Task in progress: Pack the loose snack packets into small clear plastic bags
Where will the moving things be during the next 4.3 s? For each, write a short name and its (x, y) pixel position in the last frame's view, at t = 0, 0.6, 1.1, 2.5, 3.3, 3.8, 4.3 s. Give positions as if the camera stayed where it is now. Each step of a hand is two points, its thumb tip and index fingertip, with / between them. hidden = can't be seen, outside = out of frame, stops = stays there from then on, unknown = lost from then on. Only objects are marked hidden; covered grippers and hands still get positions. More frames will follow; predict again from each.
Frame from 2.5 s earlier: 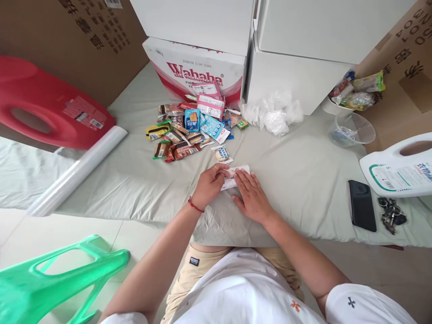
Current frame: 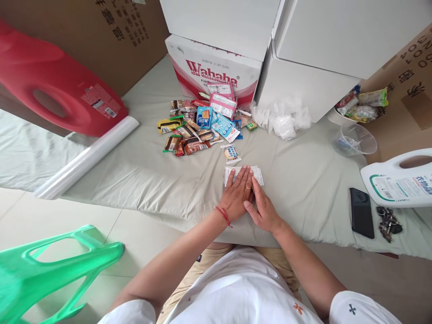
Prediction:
white packet wrapped in clear plastic: (244, 176) (249, 170) (253, 188) (246, 191) (247, 188) (344, 161) (357, 134)
left hand: (251, 190)/(253, 171) (248, 172)/(251, 164) unknown
right hand: (245, 203)/(254, 177) (278, 191)/(270, 190) (253, 192)/(249, 185) (252, 195)/(243, 191) (260, 195)/(254, 194) (359, 162)/(357, 165) (296, 175)/(294, 178)

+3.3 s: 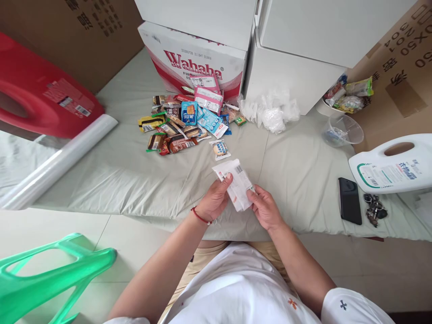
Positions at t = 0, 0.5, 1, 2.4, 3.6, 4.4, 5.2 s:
white packet wrapped in clear plastic: (234, 184) (331, 152) (346, 124) stops
thin clear plastic bag: hidden hidden hidden (240, 156) (246, 176) (236, 172) (231, 171)
left hand: (233, 173)/(242, 173) (200, 199)/(203, 198) (205, 199)/(210, 197) (194, 193)/(191, 170) (232, 166)/(234, 160) (234, 167)/(232, 174) (218, 163)/(216, 167)
right hand: (249, 190)/(244, 190) (347, 152)/(345, 155) (286, 168)/(284, 171) (253, 155)/(254, 155) (256, 168)/(256, 171) (240, 171)/(239, 174) (248, 165)/(250, 156)

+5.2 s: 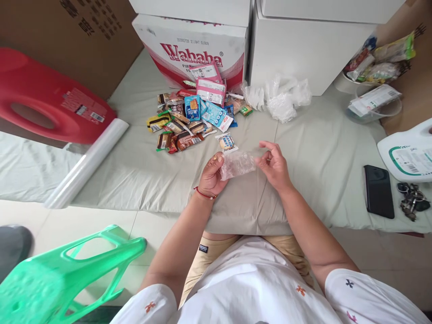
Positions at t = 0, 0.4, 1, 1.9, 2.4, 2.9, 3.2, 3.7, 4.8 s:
thin clear plastic bag: (238, 165) (236, 162) (248, 152) (250, 164) (250, 162) (252, 163) (249, 156) (232, 169) (251, 174)
left hand: (223, 158)/(222, 162) (219, 155)/(218, 161) (212, 144)/(215, 163) (229, 155)/(229, 164) (232, 159)/(220, 156) (243, 155)/(240, 165) (229, 156)/(226, 164) (193, 165)/(189, 171) (242, 161)/(242, 163)
right hand: (255, 158)/(258, 147) (253, 161)/(251, 161) (270, 152)/(268, 151) (277, 146)/(273, 149) (264, 152)/(264, 147) (265, 157)/(261, 147) (273, 152)/(270, 144) (270, 150)/(273, 148) (276, 164)/(277, 159)

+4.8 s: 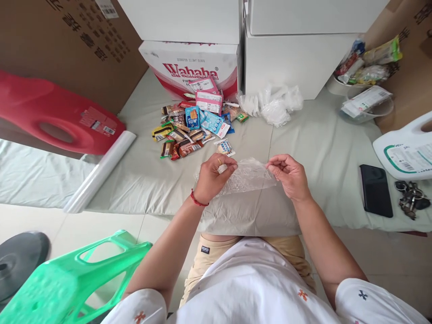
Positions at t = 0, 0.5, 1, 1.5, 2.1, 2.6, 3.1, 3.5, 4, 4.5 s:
thin clear plastic bag: (246, 176) (248, 182) (244, 184) (234, 176) (240, 166) (284, 163) (275, 178) (274, 181) stops
left hand: (237, 165)/(237, 166) (237, 174)/(238, 176) (235, 177)/(237, 183) (234, 180)/(231, 184) (248, 186)/(246, 188) (247, 188)/(246, 189) (260, 192)/(255, 190) (251, 189)/(253, 190) (252, 183)/(250, 187) (246, 182)/(243, 187)
right hand: (269, 167)/(270, 162) (273, 159)/(261, 164) (260, 163)/(261, 171) (259, 181)/(252, 183) (266, 187)/(263, 178) (270, 186)/(265, 183) (263, 192)/(252, 190) (264, 188)/(254, 187) (261, 190)/(251, 191) (260, 192)/(251, 194)

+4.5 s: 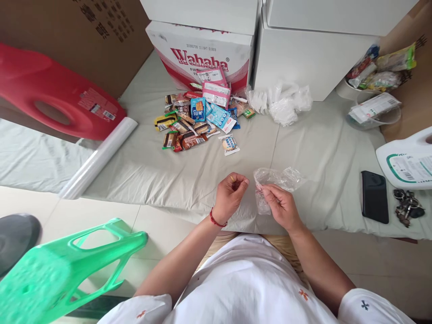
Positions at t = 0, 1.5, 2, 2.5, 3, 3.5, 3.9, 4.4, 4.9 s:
thin clear plastic bag: (277, 182) (258, 185) (252, 187) (240, 190) (241, 195) (242, 194) (244, 191) (254, 169) (249, 177)
left hand: (251, 180)/(246, 185) (229, 178)/(226, 182) (224, 183)/(222, 183) (216, 178)/(214, 175) (254, 173)/(250, 183) (256, 178)/(252, 185) (254, 179)/(250, 185) (234, 173)/(233, 177) (233, 188)/(232, 193)
right hand: (264, 191)/(255, 192) (297, 157)/(290, 155) (278, 167)/(278, 167) (268, 174)/(268, 176) (267, 189)/(262, 190) (263, 191)/(262, 181) (267, 171)/(268, 176) (289, 169)/(292, 173) (263, 169)/(264, 160)

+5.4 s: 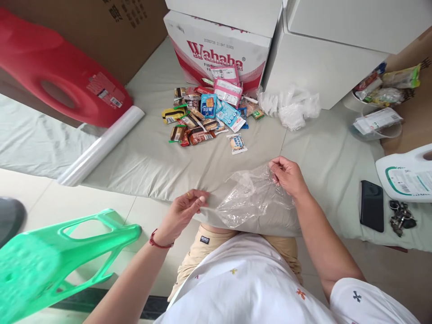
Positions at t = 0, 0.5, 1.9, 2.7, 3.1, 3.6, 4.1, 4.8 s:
thin clear plastic bag: (248, 196) (252, 197) (258, 185) (260, 184) (258, 184) (254, 192) (251, 186) (250, 185)
small white cracker packet: (237, 143) (237, 143) (237, 143) (237, 143) (237, 143) (235, 143) (251, 130) (252, 152)
left hand: (207, 198)/(207, 199) (240, 177)/(235, 182) (234, 205)/(236, 169) (231, 190)/(233, 164) (234, 180)/(235, 176) (230, 175)/(226, 159) stops
right hand: (268, 162)/(270, 168) (266, 167)/(267, 173) (287, 174)/(285, 171) (235, 226)/(229, 220) (218, 242)/(211, 231) (237, 149)/(241, 144) (240, 132)/(248, 127) (241, 128)/(236, 111)

